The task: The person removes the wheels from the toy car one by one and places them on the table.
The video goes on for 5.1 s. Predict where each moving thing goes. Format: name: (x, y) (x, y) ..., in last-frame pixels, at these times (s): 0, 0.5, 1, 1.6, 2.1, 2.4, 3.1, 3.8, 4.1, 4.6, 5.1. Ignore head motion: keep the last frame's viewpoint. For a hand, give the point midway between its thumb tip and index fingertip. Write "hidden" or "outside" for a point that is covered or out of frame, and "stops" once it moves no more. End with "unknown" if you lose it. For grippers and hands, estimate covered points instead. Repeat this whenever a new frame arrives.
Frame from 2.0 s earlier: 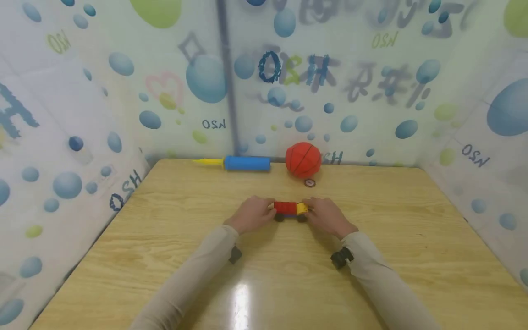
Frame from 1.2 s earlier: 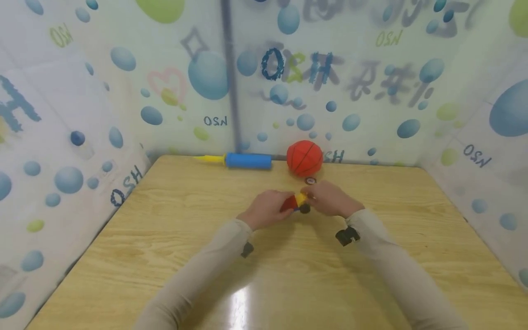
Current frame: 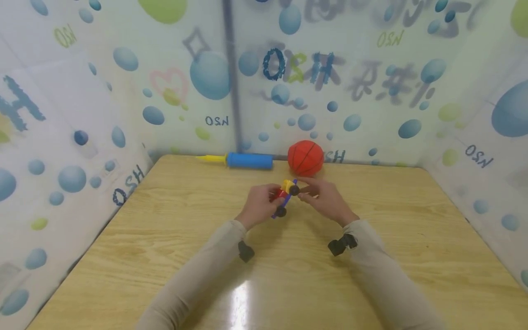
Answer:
red, yellow and blue toy car: (284, 196) (285, 197) (288, 199) (287, 202) (285, 203) (285, 204) (282, 202) (276, 201) stops
small black toy wheel: (295, 190) (295, 186) (297, 185) (296, 187) (294, 189) (294, 189) (294, 189) (299, 189) (301, 191) (301, 193) (304, 194)
left hand: (279, 194) (281, 190) (286, 187) (288, 188) (287, 189) (287, 191) (284, 189) (276, 188) stops
right hand: (293, 187) (290, 187) (290, 185) (284, 188) (283, 191) (283, 194) (285, 189) (292, 187) (295, 188) (297, 193) (303, 192)

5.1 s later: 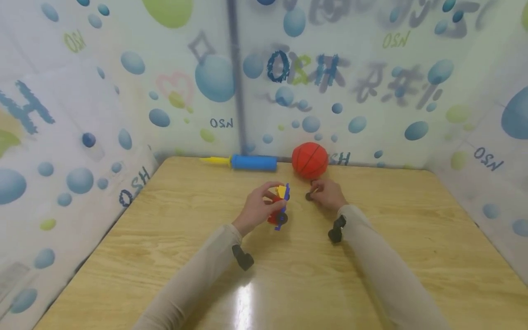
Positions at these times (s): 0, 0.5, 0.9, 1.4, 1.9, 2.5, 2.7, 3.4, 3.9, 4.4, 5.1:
red, yellow and blue toy car: (280, 205) (280, 204) (278, 202) (278, 201) (279, 198) (280, 198) (280, 198) (280, 200) (280, 198) (277, 193) (275, 198)
small black toy wheel: (282, 218) (282, 216) (281, 214) (283, 213) (286, 211) (287, 211) (287, 210) (284, 211) (284, 210) (292, 200) (309, 196)
left hand: (281, 193) (280, 192) (277, 190) (277, 189) (278, 186) (279, 185) (279, 186) (279, 187) (280, 185) (276, 179) (276, 183)
right hand: (307, 194) (307, 193) (306, 191) (299, 196) (287, 206) (279, 210) (278, 212) (275, 216) (275, 213) (285, 201) (302, 198)

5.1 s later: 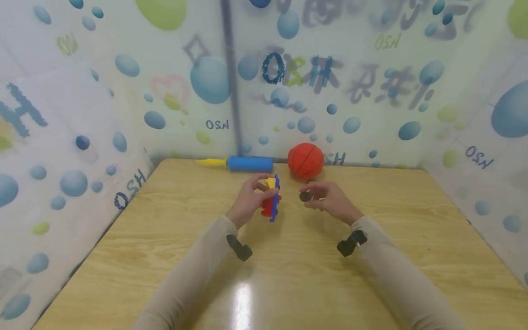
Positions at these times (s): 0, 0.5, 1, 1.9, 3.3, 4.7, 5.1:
red, yellow and blue toy car: (271, 198) (271, 199) (274, 200) (276, 201) (276, 202) (280, 204) (281, 202)
small black toy wheel: (305, 196) (314, 194) stops
right hand: (298, 198) (308, 196) (310, 196) (309, 197) (307, 198) (275, 220) (277, 219)

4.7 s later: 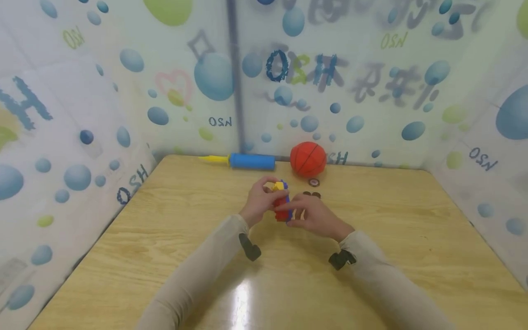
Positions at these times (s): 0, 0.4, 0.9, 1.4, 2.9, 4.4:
small black toy wheel: hidden hidden (287, 215) (295, 210) (300, 193) (306, 196)
small black toy wheel: hidden hidden hidden (274, 202) (291, 219) (283, 218)
left hand: (280, 187) (278, 186) (277, 187) (288, 198) (290, 192) (285, 193)
right hand: (277, 218) (279, 217) (289, 206) (299, 195) (293, 193) (304, 194)

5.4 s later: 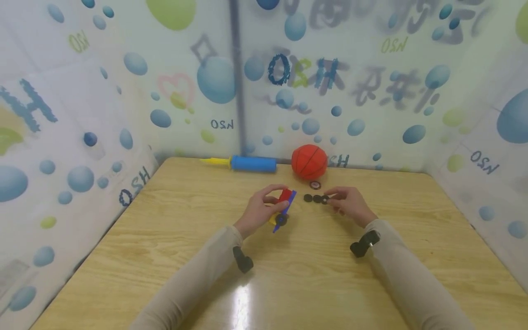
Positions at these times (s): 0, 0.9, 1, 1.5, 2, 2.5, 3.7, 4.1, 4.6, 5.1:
right hand: (322, 198) (325, 198) (324, 198) (325, 199) (324, 196) (313, 200) (285, 219) (283, 221) stops

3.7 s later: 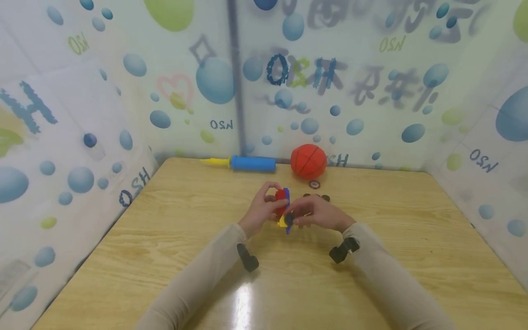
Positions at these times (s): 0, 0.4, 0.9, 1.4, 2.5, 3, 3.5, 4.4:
small black toy wheel: (289, 219) (289, 220) (290, 219) (289, 218) (298, 204) (308, 200) (326, 194) (336, 198)
right hand: (284, 218) (282, 221) (281, 222) (282, 222) (291, 205) (303, 201) (320, 196) (332, 198)

